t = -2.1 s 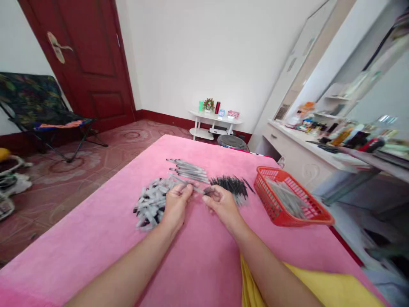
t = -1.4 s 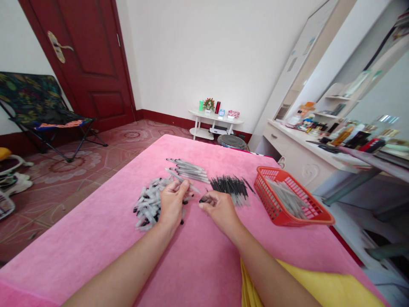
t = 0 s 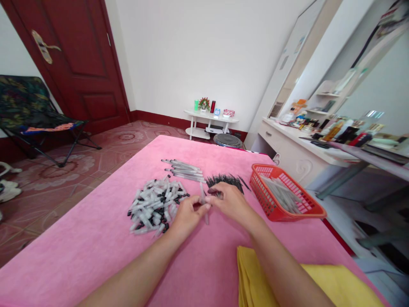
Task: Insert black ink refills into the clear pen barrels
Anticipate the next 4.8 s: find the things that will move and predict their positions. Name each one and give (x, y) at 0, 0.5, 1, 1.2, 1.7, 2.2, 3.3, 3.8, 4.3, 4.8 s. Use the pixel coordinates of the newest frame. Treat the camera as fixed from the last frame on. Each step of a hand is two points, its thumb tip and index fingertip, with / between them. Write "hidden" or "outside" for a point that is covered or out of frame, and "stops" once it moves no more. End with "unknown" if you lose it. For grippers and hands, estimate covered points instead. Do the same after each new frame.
clear pen barrel: (204, 201) (265, 171) (273, 184) hidden hidden hidden hidden hidden hidden hidden
clear pen barrel: hidden hidden hidden hidden hidden hidden (191, 183) (186, 189) (174, 183) (201, 197)
left hand: (211, 206)/(210, 209) (208, 207)/(211, 206) (208, 208)/(212, 208) (208, 208)/(212, 209) (208, 208)/(212, 210) (207, 208)/(211, 210) (199, 195)/(202, 191) (189, 187)/(194, 188) (186, 185)/(188, 188) (203, 199)/(207, 207)
right hand: (209, 198)/(210, 197) (264, 165)/(264, 163) (274, 181)/(272, 175) (277, 185)/(272, 180) (284, 185)/(284, 184) (276, 180)/(283, 184) (209, 186)/(204, 184) (198, 195)/(197, 205) (206, 204)/(205, 203) (213, 181)/(208, 179)

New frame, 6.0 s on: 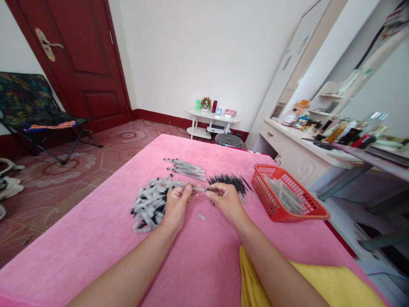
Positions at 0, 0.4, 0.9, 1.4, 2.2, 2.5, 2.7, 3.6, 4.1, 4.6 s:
clear pen barrel: (190, 187) (190, 186) (190, 187) (191, 188) (190, 186) (183, 184) (185, 185) (219, 219) (197, 192) (234, 180)
left hand: (193, 186)/(197, 187) (192, 186)/(195, 187) (192, 186)/(196, 187) (193, 186)/(195, 187) (192, 186)/(194, 187) (186, 183)/(189, 186) (188, 184)/(192, 186) (220, 211)/(224, 222) (200, 190)/(206, 192) (205, 193)/(208, 192)
right hand: (205, 192)/(206, 194) (206, 192)/(206, 192) (206, 192)/(208, 192) (207, 194)/(207, 192) (206, 194)/(205, 197) (205, 199)/(203, 197) (197, 205)/(196, 196) (278, 188)/(286, 194) (226, 191)/(227, 188) (237, 188)/(234, 180)

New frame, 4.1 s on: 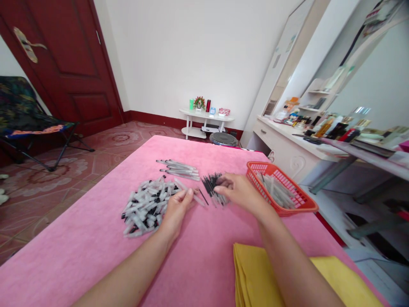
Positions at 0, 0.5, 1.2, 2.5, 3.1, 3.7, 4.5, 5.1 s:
clear pen barrel: (189, 192) (227, 179) hidden hidden hidden hidden hidden hidden
clear pen barrel: hidden hidden (182, 174) (177, 185) (187, 188) (182, 187) stops
left hand: (192, 190)/(198, 192) (197, 193)/(200, 191) (195, 192)/(197, 192) (185, 186)/(186, 189) (190, 190)/(193, 197) (188, 188)/(193, 184) (184, 186)/(187, 186) (184, 187)/(187, 186)
right hand: (218, 190)/(219, 186) (229, 186)/(227, 178) (195, 183)/(192, 177) unknown

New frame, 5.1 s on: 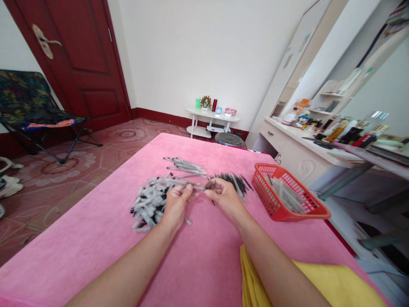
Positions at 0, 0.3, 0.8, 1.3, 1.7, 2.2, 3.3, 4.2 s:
clear pen barrel: (190, 185) (190, 185) (190, 185) (190, 185) (187, 183) (187, 185) (218, 210) (250, 176)
left hand: (193, 185)/(196, 185) (193, 185)/(195, 185) (193, 185)/(195, 185) (193, 185)/(195, 185) (190, 184)/(192, 185) (194, 186)/(195, 187) (219, 204)/(224, 213) (204, 196)/(198, 189)
right hand: (204, 190)/(207, 191) (205, 190)/(207, 193) (204, 189)/(205, 192) (204, 190)/(205, 196) (204, 197)/(205, 196) (201, 197)/(202, 201) (216, 181)/(214, 193) (248, 174)/(248, 173)

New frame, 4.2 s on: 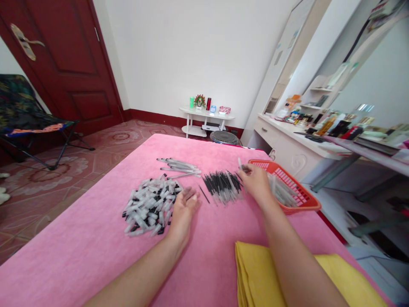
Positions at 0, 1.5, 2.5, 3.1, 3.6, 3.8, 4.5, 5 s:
clear pen barrel: hidden hidden hidden hidden hidden hidden (177, 171) (188, 172)
left hand: (197, 195)/(192, 189) (199, 196)/(195, 190) (199, 197)/(195, 190) (199, 196)/(195, 190) (199, 196)/(196, 190) (199, 195)/(196, 189) (198, 196)/(196, 188) (190, 186)/(191, 181)
right hand: (241, 170)/(241, 170) (266, 177)/(270, 179) (272, 172)/(273, 169) (230, 175)/(230, 174) (244, 168)/(236, 167) (222, 167)/(213, 170) (190, 178)/(184, 175) (193, 180)/(191, 177)

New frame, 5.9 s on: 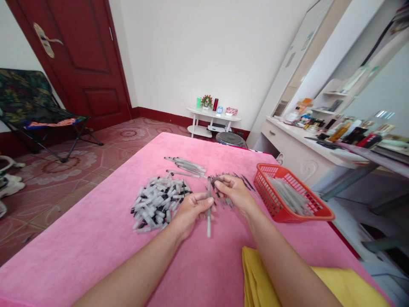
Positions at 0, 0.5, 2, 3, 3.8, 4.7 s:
clear pen barrel: (209, 208) (195, 189) (193, 187) (192, 187) (187, 186) (193, 190)
left hand: (214, 201)/(216, 202) (207, 194)/(207, 183) (195, 186)/(199, 187) (195, 186)/(199, 188) (191, 184)/(195, 187) (199, 188)/(201, 187)
right hand: (216, 182)/(214, 184) (218, 180)/(218, 184) (207, 190)/(208, 195) (207, 190)/(210, 193) (214, 192)/(211, 190) (205, 192)/(209, 200)

